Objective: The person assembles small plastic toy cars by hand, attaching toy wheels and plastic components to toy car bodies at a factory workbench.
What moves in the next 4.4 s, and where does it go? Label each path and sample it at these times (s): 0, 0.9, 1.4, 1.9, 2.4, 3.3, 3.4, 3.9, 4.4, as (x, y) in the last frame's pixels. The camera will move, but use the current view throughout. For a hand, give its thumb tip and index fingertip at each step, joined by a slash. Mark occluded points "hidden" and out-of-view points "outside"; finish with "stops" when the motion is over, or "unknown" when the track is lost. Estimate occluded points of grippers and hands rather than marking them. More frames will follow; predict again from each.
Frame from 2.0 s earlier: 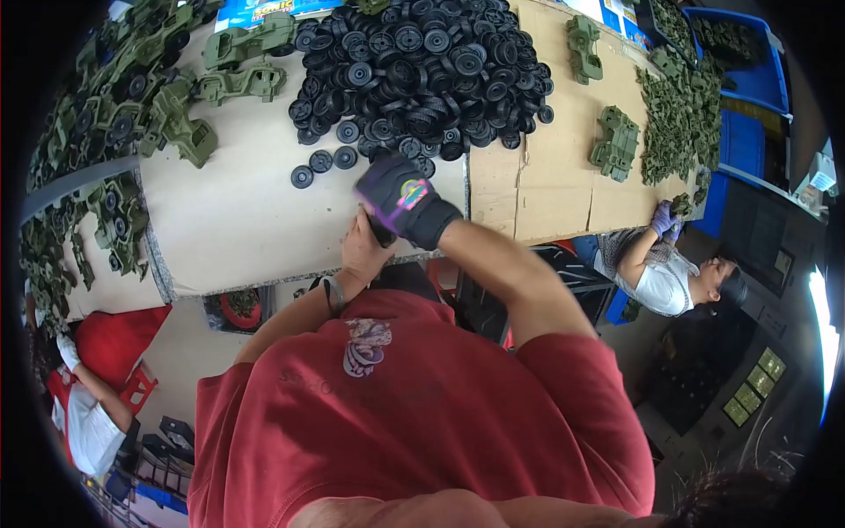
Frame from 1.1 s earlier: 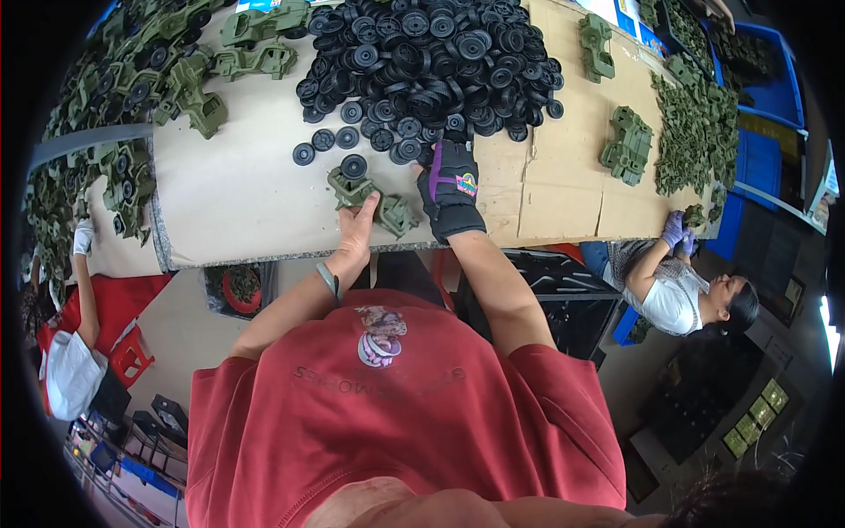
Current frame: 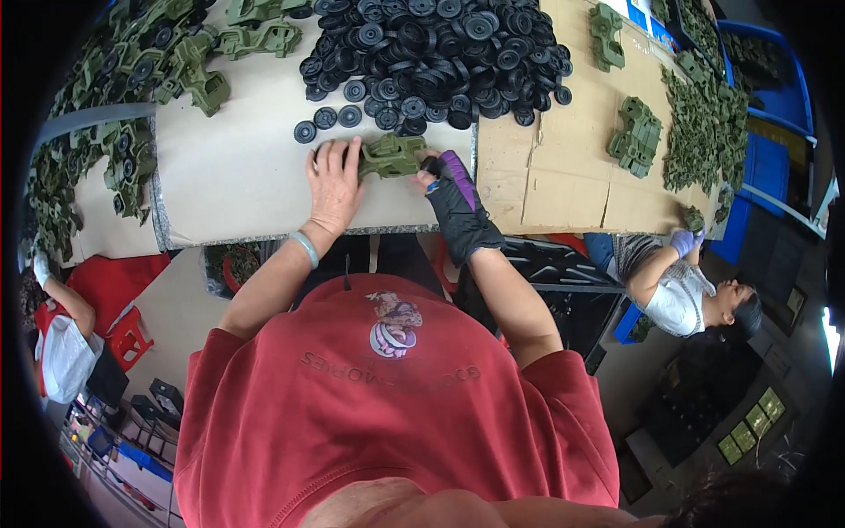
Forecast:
green toy jeep body: (385, 156) (394, 191) (389, 199) (395, 201) (400, 203) (401, 204) (390, 199) (337, 218) (361, 182)
black toy wheel: (430, 166) (440, 174) (419, 189) (408, 190) (406, 194) hidden hidden hidden hidden
black toy wheel: (305, 132) (305, 132) (305, 132) (305, 132) (305, 132) (305, 132) (305, 132) (325, 126) (402, 177)
left hand: (359, 184)/(357, 140) (384, 212)/(376, 180) (379, 221)/(372, 185) (384, 217)/(380, 189) (380, 219)/(381, 192) (387, 219)/(384, 186) (383, 221)/(372, 185) (328, 225)/(335, 222) (353, 175)/(346, 159)
right hand: (417, 176)/(421, 159) (435, 190)/(438, 160) (417, 202)/(418, 173) (414, 201)/(402, 177) (411, 173)/(415, 151) (383, 188)/(378, 176) (374, 157)/(364, 142) (333, 137)/(328, 119) (389, 189)/(395, 170)

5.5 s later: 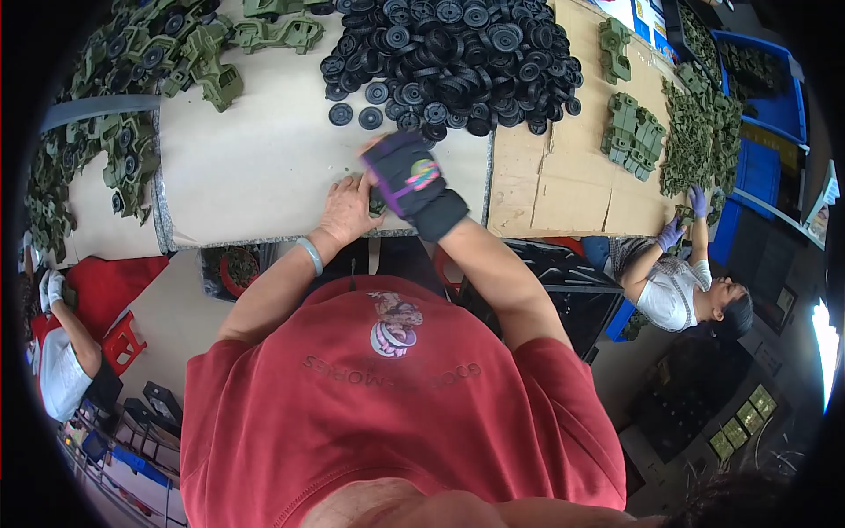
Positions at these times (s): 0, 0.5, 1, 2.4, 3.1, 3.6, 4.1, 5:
green toy jeep body: (375, 201) (374, 211) (375, 194) (320, 183) (370, 172) (381, 193) stops
black toy wheel: hidden hidden hidden (313, 158) (338, 151) (350, 177) (352, 176) hidden
black toy wheel: (341, 115) (341, 115) (341, 115) (332, 108) (376, 150) (409, 185) (405, 185) hidden
left hand: (380, 216)/(369, 166) (383, 220)/(375, 180) (381, 215)/(363, 170) (332, 179)/(298, 179) (345, 182)/(349, 136) (362, 207)/(365, 175) stops
right hand: (373, 172)/(366, 154) (366, 188)/(355, 172) (369, 146)/(378, 130) (342, 120)/(334, 108) (443, 187)/(446, 173) (418, 199)/(404, 173) (404, 166)/(400, 142) (381, 147)/(380, 132)

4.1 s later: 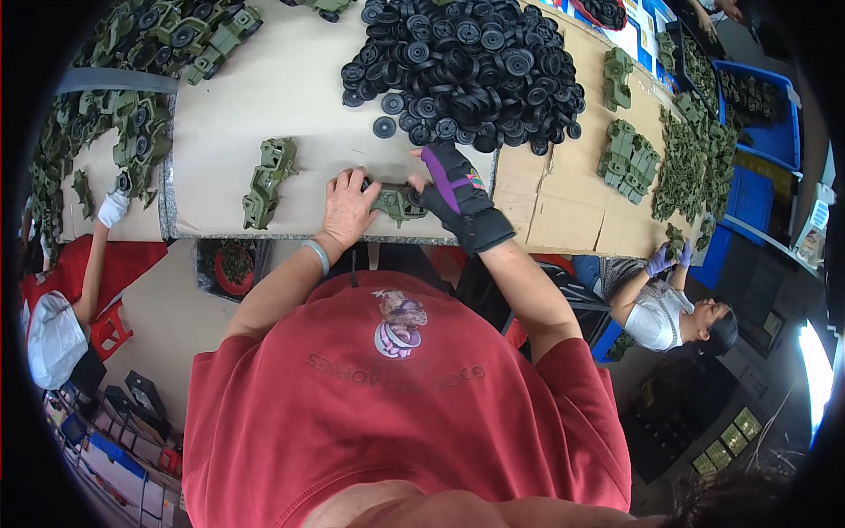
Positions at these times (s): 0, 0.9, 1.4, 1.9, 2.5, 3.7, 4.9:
green toy jeep body: (392, 201) (394, 202) (203, 38) hidden hidden hidden hidden
green toy jeep body: (269, 182) (269, 182) (269, 182) (291, 168) (400, 200) (398, 200) (384, 190)
black toy wheel: hidden hidden hidden (436, 153) (445, 198) hidden (392, 238)
black toy wheel: hidden hidden hidden hidden (437, 154) (437, 154) (421, 167)
left hand: (373, 213)/(378, 184) (375, 211)/(378, 185) (202, 18)/(172, 26) (292, 189)/(273, 159) (380, 210)/(398, 183) (387, 194)/(392, 184) (396, 208)/(359, 163)
right hand: (417, 177)/(416, 154) (395, 157)/(395, 142) (477, 199)/(479, 189) (435, 157)/(452, 147) (441, 214)/(446, 185) (409, 198)/(407, 183) (414, 181)/(423, 156)

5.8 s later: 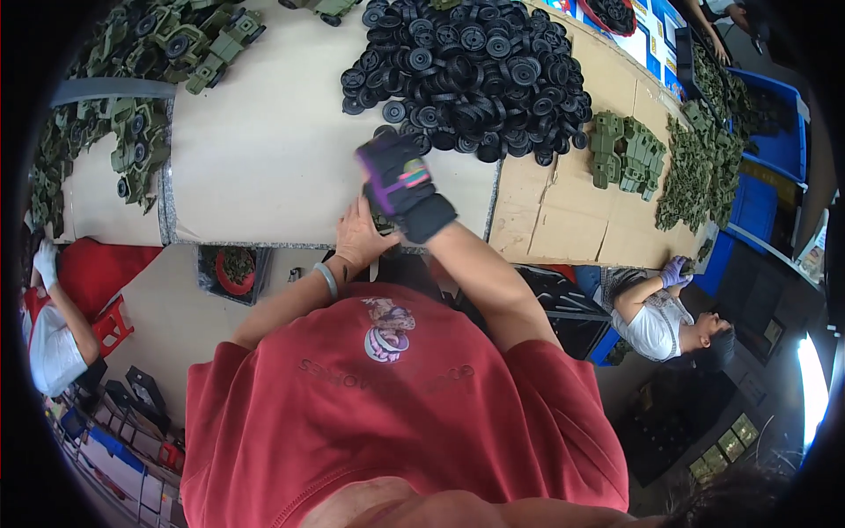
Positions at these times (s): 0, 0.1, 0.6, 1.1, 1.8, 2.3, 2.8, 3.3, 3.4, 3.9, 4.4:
green toy jeep body: (379, 215) (373, 218) (381, 231) (382, 202) (388, 227) (397, 209) (399, 210) (395, 217) (395, 216) (391, 205) (373, 186)
black toy wheel: (390, 251) (390, 252) (390, 253) (398, 245) (350, 206) hidden hidden hidden hidden hidden hidden
black toy wheel: hidden hidden hidden hidden (443, 177) (421, 209) (419, 206) hidden hidden hidden (397, 210)
left hand: (395, 236)/(362, 192) (393, 237)/(366, 199) (392, 243)/(376, 204) (395, 230)/(369, 208) (369, 249)/(377, 212) (383, 227)/(385, 194) (386, 227)/(389, 195) (388, 229)/(390, 198) (389, 230)/(390, 198) (380, 222)/(390, 187) (384, 203)/(337, 176)
right hand: (371, 177)/(368, 157) (358, 180)/(356, 166) (344, 187)/(351, 171) (409, 151)/(416, 130) (448, 189)/(449, 172) (425, 222)/(422, 195) (427, 219)/(422, 192) (394, 196)/(391, 178) (393, 190)/(394, 176) (398, 191)/(400, 177) (440, 171)/(439, 157)

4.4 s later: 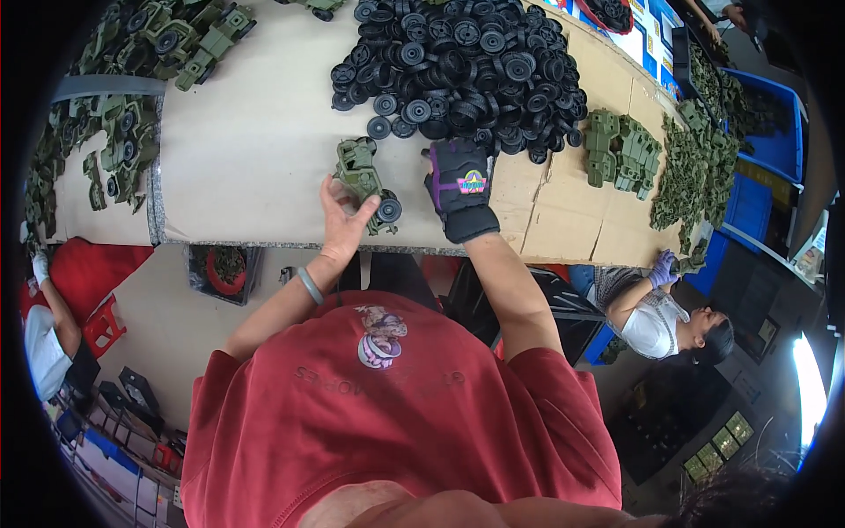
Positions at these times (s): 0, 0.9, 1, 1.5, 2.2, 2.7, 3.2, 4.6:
green toy jeep body: (364, 183) (363, 203) (363, 203) (366, 203) (371, 215) (190, 44) hidden hidden
green toy jeep body: hidden hidden hidden hidden hidden hidden (638, 158) (531, 217)
green toy jeep body: hidden hidden hidden hidden hidden hidden (628, 152) (477, 224)
black toy wheel: (388, 209) (376, 238) (378, 239) (380, 238) (387, 236) hidden hidden hidden
left hand: (375, 201)/(328, 173) (378, 235)/(340, 174) (380, 235)/(342, 174) (382, 236)/(344, 175) (386, 236)/(355, 187) (197, 13)/(182, 16) (275, 109)/(267, 79) (478, 224)/(471, 170)
right hand: (433, 169)/(432, 155) (385, 192)/(379, 162) (378, 191)/(368, 161) (373, 169)/(365, 136) (335, 166)/(335, 155) (460, 168)/(463, 157) (589, 174)/(609, 159) (509, 218)/(513, 208)

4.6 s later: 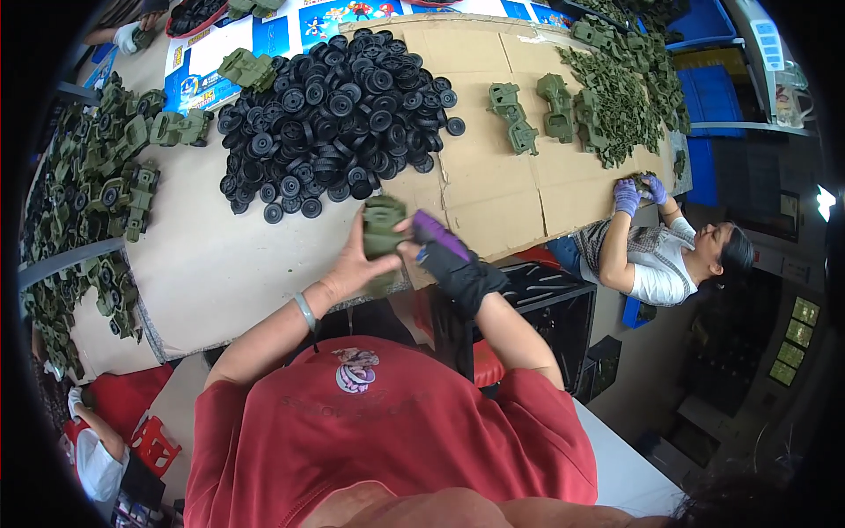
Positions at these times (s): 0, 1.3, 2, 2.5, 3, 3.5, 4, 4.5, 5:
green toy jeep body: (383, 238) (309, 272) (184, 227) stops
green toy jeep body: (387, 257) hidden (326, 271) (323, 273) (322, 276) (321, 274) (308, 266) (301, 271) (308, 269)
black toy wheel: hidden (366, 248) (341, 259) (341, 267) (338, 276) (336, 284) (334, 292) (323, 309) (324, 310)
black toy wheel: hidden (425, 178) (425, 178) (425, 178) (425, 178) (425, 178) (428, 177) (395, 201) (357, 229)
left hand: (390, 256)/(366, 210) (311, 290)/(307, 243) (310, 285)/(322, 256) (308, 275)/(311, 250) (308, 278)/(310, 262) (308, 272)/(309, 262) (299, 268)/(259, 243) (317, 282)/(278, 256) (322, 282)/(286, 249)
right hand: (410, 239)/(412, 228) (367, 259)/(370, 249) (351, 269)/(333, 247) (344, 281)/(336, 252) (322, 259)/(318, 249) (319, 266)/(316, 249) (421, 181)/(441, 171) (412, 195)/(421, 182) (361, 225)/(357, 220)

